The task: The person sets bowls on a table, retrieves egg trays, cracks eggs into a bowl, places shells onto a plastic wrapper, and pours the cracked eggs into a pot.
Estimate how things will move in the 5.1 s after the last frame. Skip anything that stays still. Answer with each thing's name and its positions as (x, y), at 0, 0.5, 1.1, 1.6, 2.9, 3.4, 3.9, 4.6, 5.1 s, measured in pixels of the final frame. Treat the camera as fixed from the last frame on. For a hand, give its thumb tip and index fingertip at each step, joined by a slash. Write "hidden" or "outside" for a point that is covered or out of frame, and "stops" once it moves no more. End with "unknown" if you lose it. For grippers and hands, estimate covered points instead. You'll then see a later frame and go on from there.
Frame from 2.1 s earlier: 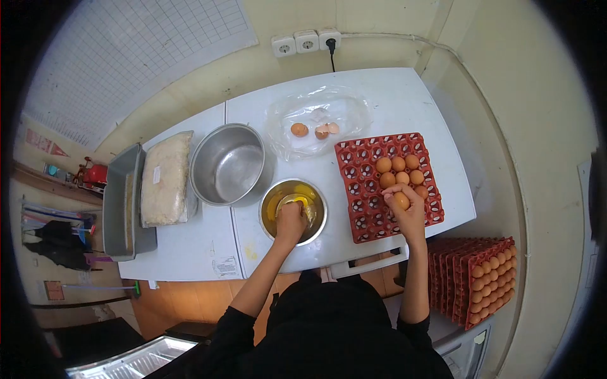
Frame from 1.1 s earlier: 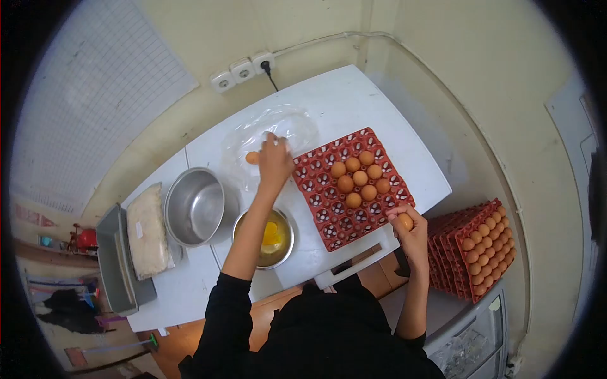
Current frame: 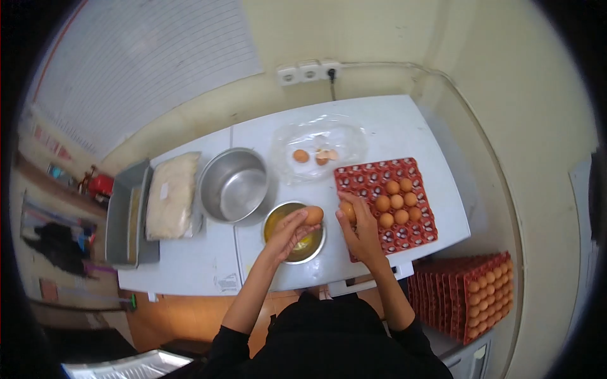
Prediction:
brown egg: (348, 211) (310, 227) (305, 227) (296, 233) (305, 141) stops
brown egg: (312, 215) (290, 228) (278, 231) (275, 232) (297, 208) (298, 235) (288, 234) (274, 231) (272, 232)
brown egg: (386, 220) (386, 220) (386, 220) (386, 220) (386, 219) (314, 230) (304, 227) (299, 223) (294, 224)
left hand: (304, 211)/(312, 207) (276, 227)/(288, 225) (294, 228)/(291, 218) (290, 227)/(287, 216) (307, 201)/(309, 198) (289, 226)/(300, 221) (277, 225)/(290, 219) (287, 227)/(284, 219) (283, 231)/(278, 219)
right hand: (340, 216)/(342, 199) (289, 229)/(284, 213) (291, 214)/(299, 217) (295, 226)/(291, 211) (390, 226)/(384, 214) (311, 237)/(308, 219) (293, 234)/(290, 215) (290, 229)/(293, 218) (301, 232)/(288, 214)

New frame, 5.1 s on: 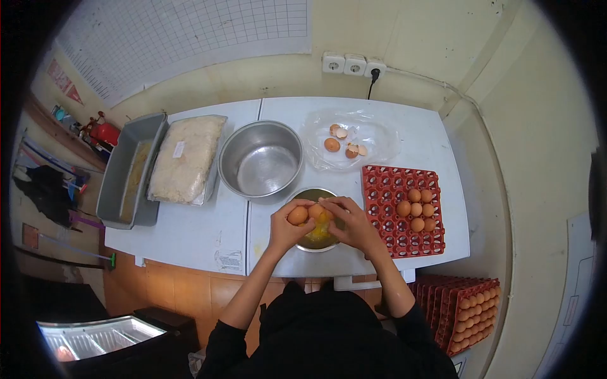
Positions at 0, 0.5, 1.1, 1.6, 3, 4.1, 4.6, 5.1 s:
brown egg: (298, 215) (320, 173) (318, 199) (311, 215) (314, 210) hidden (340, 138) (340, 138)
brown egg: (318, 211) (343, 172) (366, 149) stops
brown egg: (403, 208) (403, 208) (406, 206) (356, 197) (334, 210) (410, 225) (449, 265) (404, 199)
brown egg: (414, 195) (414, 195) (414, 195) (414, 195) (414, 195) (414, 195) (414, 193) (366, 202)
left hand: (313, 216)/(311, 203) (341, 171)/(337, 161) (336, 184)/(340, 184) (310, 201)/(323, 204) (319, 214)/(317, 201) (366, 148)/(366, 126) (413, 197)/(425, 193) (373, 198)/(375, 188)
right hand: (332, 220)/(324, 199) (360, 173)/(361, 160) (411, 211)/(409, 193) (346, 204)/(354, 186) (321, 214)/(325, 201) (402, 215)/(403, 208) (448, 251)/(446, 253) (400, 202)/(408, 190)

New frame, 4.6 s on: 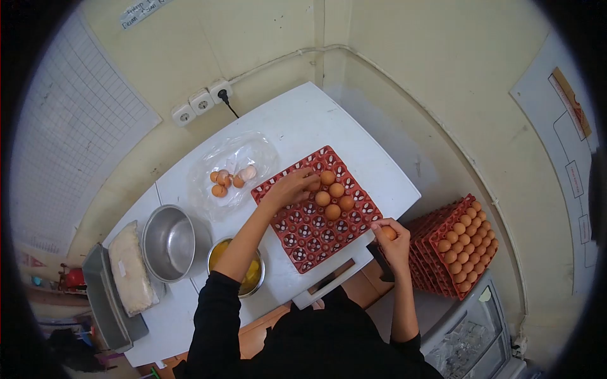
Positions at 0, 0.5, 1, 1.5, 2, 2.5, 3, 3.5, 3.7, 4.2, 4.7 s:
brown egg: (388, 232) (286, 211) (253, 239) (249, 247) (260, 249) (318, 226) (384, 240) (280, 226) (257, 239) (254, 241) (249, 248)
brown egg: (313, 183) (265, 227) (228, 260) (232, 261) (237, 253) (218, 186) (229, 154) stops
brown egg: (322, 198) (322, 198) (322, 198) (322, 198) (322, 198) (322, 198) (323, 199) (259, 235) (240, 253) (221, 273) (215, 271)
left hand: (308, 192)/(317, 181) (251, 231)/(254, 217) (206, 270)/(212, 257) (222, 274)/(218, 261) (223, 279)/(213, 258) (220, 197)/(206, 179) (319, 205)/(328, 193) (249, 242)/(250, 225) (228, 256)/(233, 244) (210, 274)/(212, 263) (221, 269)/(217, 262)
right hand: (372, 224)/(373, 225) (259, 230)/(261, 213) (213, 266)/(216, 254) (219, 277)/(216, 261) (234, 268)/(219, 257) (291, 233)/(294, 229) (371, 235)/(372, 235) (255, 247)/(251, 228) (230, 263)/(221, 247) (225, 256)/(220, 253) (221, 264)/(221, 256)

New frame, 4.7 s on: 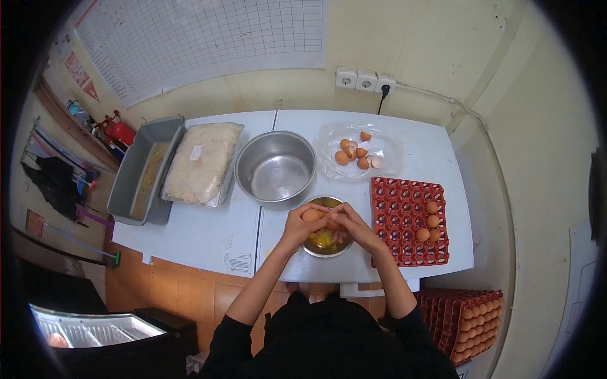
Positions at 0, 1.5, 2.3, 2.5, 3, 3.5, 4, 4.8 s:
brown egg: (333, 220) (356, 134) (356, 134) (356, 134) (356, 134) (356, 134) hidden hidden
brown egg: (311, 217) (348, 200) (334, 218) (321, 213) (309, 215) (311, 227) (334, 153) (338, 216)
brown egg: (423, 234) (420, 234) (361, 209) (348, 215) (333, 215) (334, 217) (350, 181) (369, 135)
brown egg: (432, 207) (432, 207) (432, 207) (432, 207) (432, 207) (432, 207) (432, 207) (381, 202)
left hand: (329, 219)/(327, 211) (362, 185)/(362, 184) (334, 206)/(346, 207) (335, 215)/(334, 202) (327, 215)/(324, 207) (322, 224)/(325, 213) (357, 151)/(351, 147) (340, 202)/(353, 206)
right hand: (332, 215)/(331, 209) (425, 236)/(424, 223) (366, 208)/(365, 196) (358, 201)/(351, 201) (330, 219)/(335, 207) (344, 222)/(333, 205) (401, 177)/(408, 166) (380, 208)/(379, 193)

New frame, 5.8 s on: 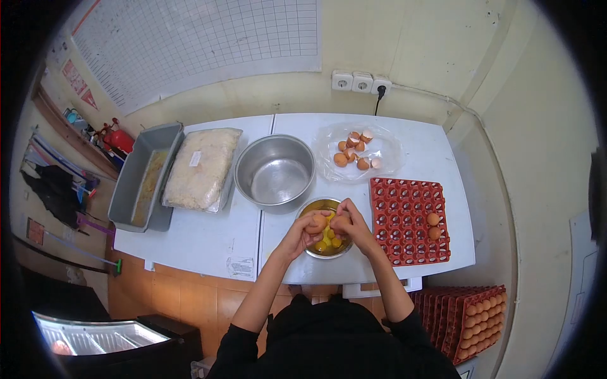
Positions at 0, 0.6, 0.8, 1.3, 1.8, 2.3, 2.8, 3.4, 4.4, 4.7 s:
brown egg: (316, 224) (325, 221) (325, 219) (324, 216) (372, 154) stops
brown egg: (340, 223) (344, 224) (347, 224) (356, 227) (440, 268) (429, 259) (349, 217) (337, 214) (330, 224) (331, 214)
brown egg: (432, 219) (432, 219) (432, 219) (432, 219) (435, 218) (418, 205) (335, 218) (311, 221) (313, 231) (314, 218)
left hand: (315, 216)/(325, 210) (328, 226)/(321, 214) (329, 223)/(323, 213) (333, 221)/(342, 203) (424, 215)/(437, 211) (420, 209)/(419, 200) (331, 210)/(339, 207) (321, 218)/(321, 203) (321, 233)/(329, 215) (332, 220)/(334, 201)
right hand: (334, 215)/(336, 208) (329, 225)/(333, 212) (333, 221)/(336, 207) (345, 221)/(348, 207) (439, 255)/(439, 255) (440, 250)/(435, 246) (350, 217)/(353, 200) (344, 201)/(341, 200) (341, 228)/(336, 210) (337, 216)/(339, 204)

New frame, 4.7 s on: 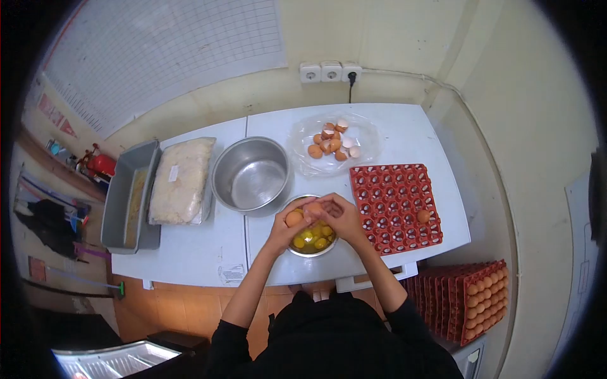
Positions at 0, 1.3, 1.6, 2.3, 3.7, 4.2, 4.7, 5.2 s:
brown egg: (314, 209) (347, 141) (347, 141) (347, 141) (347, 141) (347, 141) hidden hidden
brown egg: (294, 218) (332, 207) (341, 214) (302, 221) (307, 216) (340, 149) hidden hidden
brown egg: (423, 216) (425, 213) (383, 204) (326, 212) (336, 217) (367, 204) (382, 233) (373, 229)
left hand: (311, 218)/(311, 198) (335, 196)/(334, 191) (334, 201)/(347, 199) (299, 213)/(312, 204) (308, 227)/(310, 205) (346, 163)/(339, 139) (393, 219)/(397, 230) (383, 213)/(387, 225)
right hand: (316, 213)/(317, 200) (428, 216)/(427, 204) (392, 194)/(380, 195) (326, 199)/(319, 204) (323, 220)/(320, 201) (366, 200)/(363, 192) (451, 272)/(461, 261) (471, 293)/(484, 283)

